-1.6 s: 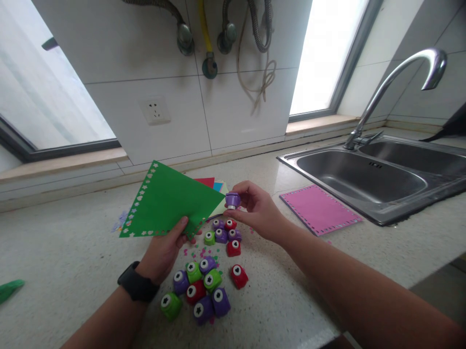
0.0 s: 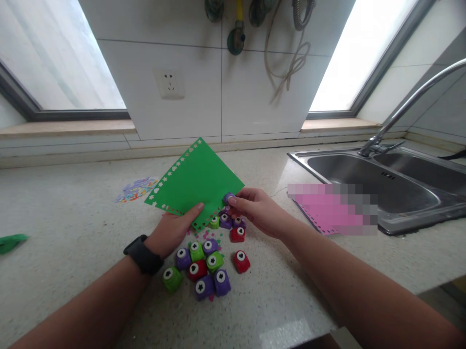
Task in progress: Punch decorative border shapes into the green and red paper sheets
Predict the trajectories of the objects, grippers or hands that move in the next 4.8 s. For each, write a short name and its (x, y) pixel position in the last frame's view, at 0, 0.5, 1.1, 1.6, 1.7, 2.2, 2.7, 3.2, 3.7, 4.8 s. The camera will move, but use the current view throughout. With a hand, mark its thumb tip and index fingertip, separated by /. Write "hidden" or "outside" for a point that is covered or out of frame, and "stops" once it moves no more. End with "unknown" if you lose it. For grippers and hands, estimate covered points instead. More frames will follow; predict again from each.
purple craft punch: (229, 199) (222, 205) (219, 207) (219, 207) (219, 207) (218, 207) (219, 208) (227, 202) (242, 196) (223, 214)
right hand: (227, 199)/(226, 203) (223, 201)/(225, 209) (220, 203)/(224, 211) (219, 203)/(223, 212) (219, 203)/(224, 211) (219, 203)/(225, 210) (219, 205)/(224, 210) (227, 195)/(232, 203) (240, 197)/(241, 199) (227, 210)/(226, 213)

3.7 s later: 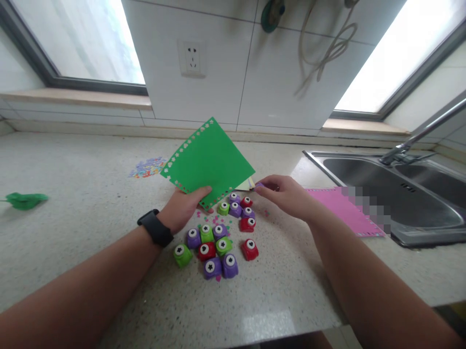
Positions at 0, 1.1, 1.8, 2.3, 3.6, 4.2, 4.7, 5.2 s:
green paper sheet: (208, 163) (218, 166) stops
purple craft punch: (260, 186) (241, 202) stops
left hand: (214, 186)/(214, 175) (215, 184)/(219, 182) (212, 183)/(215, 186) (211, 182)/(216, 182) stops
right hand: (256, 188)/(255, 190) (240, 199)/(237, 202) (242, 200)/(238, 201) (243, 202)/(240, 201) (237, 223)/(221, 221) (233, 233)/(217, 233) (234, 230)/(217, 227) (231, 239)/(214, 235)

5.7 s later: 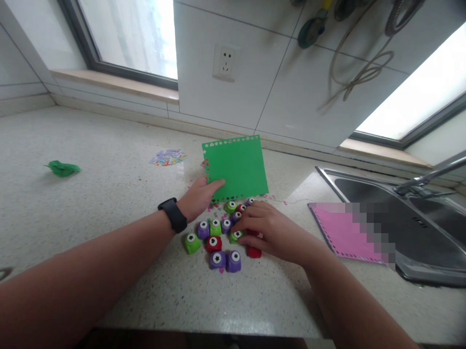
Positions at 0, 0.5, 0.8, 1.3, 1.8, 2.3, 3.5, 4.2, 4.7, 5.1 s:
green paper sheet: (235, 168) (233, 165) (228, 160) (226, 156) (224, 156) (224, 156) (222, 156) (232, 161) (234, 166) (234, 166)
green craft punch: (236, 236) (252, 208) (288, 179) (286, 181) (282, 188) (273, 196) (274, 195) (269, 189) (261, 193) (257, 195)
left hand: (228, 180)/(232, 182) (226, 179)/(227, 182) (226, 178)/(223, 174) (227, 180)/(225, 170) (229, 180)/(225, 170) (230, 180)/(226, 171) (230, 180)/(226, 170) (233, 183)/(230, 175) (236, 187)/(235, 181) (235, 187)/(234, 181)
right hand: (238, 241)/(234, 236) (254, 214)/(253, 207) (294, 176)/(296, 176) (277, 188)/(289, 176) (272, 194)/(284, 186) (263, 205)/(276, 193) (264, 201)/(278, 194) (266, 189)/(263, 191) (260, 190)/(256, 193) (255, 190)/(252, 199)

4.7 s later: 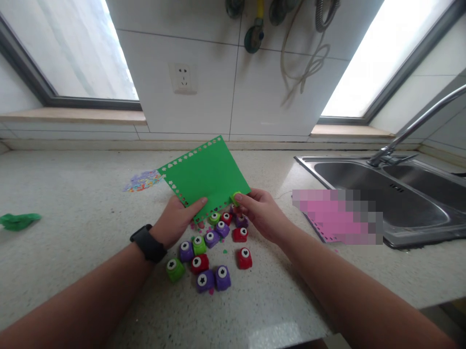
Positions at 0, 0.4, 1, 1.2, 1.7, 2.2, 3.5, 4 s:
green craft punch: (237, 199) (234, 201) (231, 201) (231, 201) (230, 202) (230, 201) (233, 224) (226, 252)
right hand: (233, 196)/(232, 200) (229, 198)/(230, 206) (227, 198)/(228, 208) (226, 198)/(228, 207) (226, 200)/(228, 207) (226, 201)/(228, 206) (231, 228)/(228, 218) (228, 250)/(226, 246)

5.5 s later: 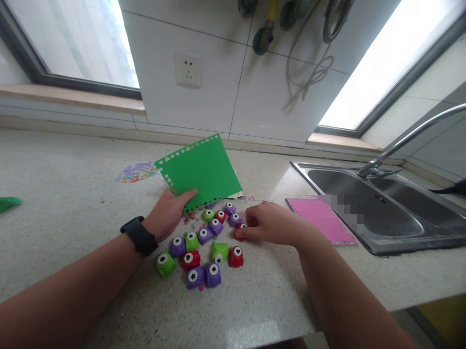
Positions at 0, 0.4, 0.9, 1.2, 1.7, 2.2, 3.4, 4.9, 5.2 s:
red craft punch: (241, 232) (248, 224) (255, 190) (256, 181) (250, 187) (251, 191) (248, 193) (236, 197) (237, 198)
left hand: (201, 190)/(202, 182) (201, 191)/(202, 184) (201, 190)/(202, 186) (201, 190)/(203, 186) (201, 189)/(202, 185) (199, 189)/(199, 188) (202, 190)/(199, 203) (207, 196)/(208, 187) (209, 196)/(207, 186)
right hand: (237, 235)/(255, 233) (249, 233)/(245, 219) (249, 198)/(256, 191) (256, 185)/(261, 180) (241, 199)/(250, 187) (240, 204)/(251, 191) (238, 205)/(245, 191) (235, 196)/(233, 199) (234, 197)/(234, 201)

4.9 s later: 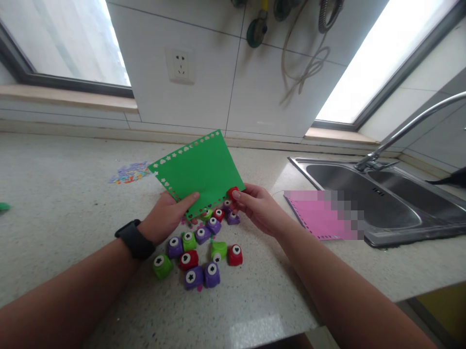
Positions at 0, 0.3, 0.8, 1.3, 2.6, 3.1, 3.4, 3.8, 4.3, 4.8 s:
green paper sheet: (198, 173) (199, 172) (198, 174) (199, 174) (199, 173) (194, 168) (194, 168) (201, 173) (206, 175) (208, 178)
red craft punch: (233, 194) (234, 195) (233, 196) (232, 197) (233, 198) (239, 207) (235, 222) (233, 230) (232, 233) (232, 234)
left hand: (203, 194)/(204, 185) (205, 195)/(204, 184) (205, 194)/(206, 182) (206, 195)/(209, 181) (204, 195)/(206, 181) (197, 190)/(198, 176) (195, 192)/(198, 183) (195, 193)/(197, 195) stops
right hand: (231, 193)/(230, 197) (231, 194)/(231, 198) (230, 195)/(233, 202) (228, 195)/(233, 205) (231, 192)/(235, 203) (234, 205)/(239, 213) (235, 233)/(230, 229) (233, 236)/(232, 238) (233, 236)/(232, 237) (238, 187)/(240, 194)

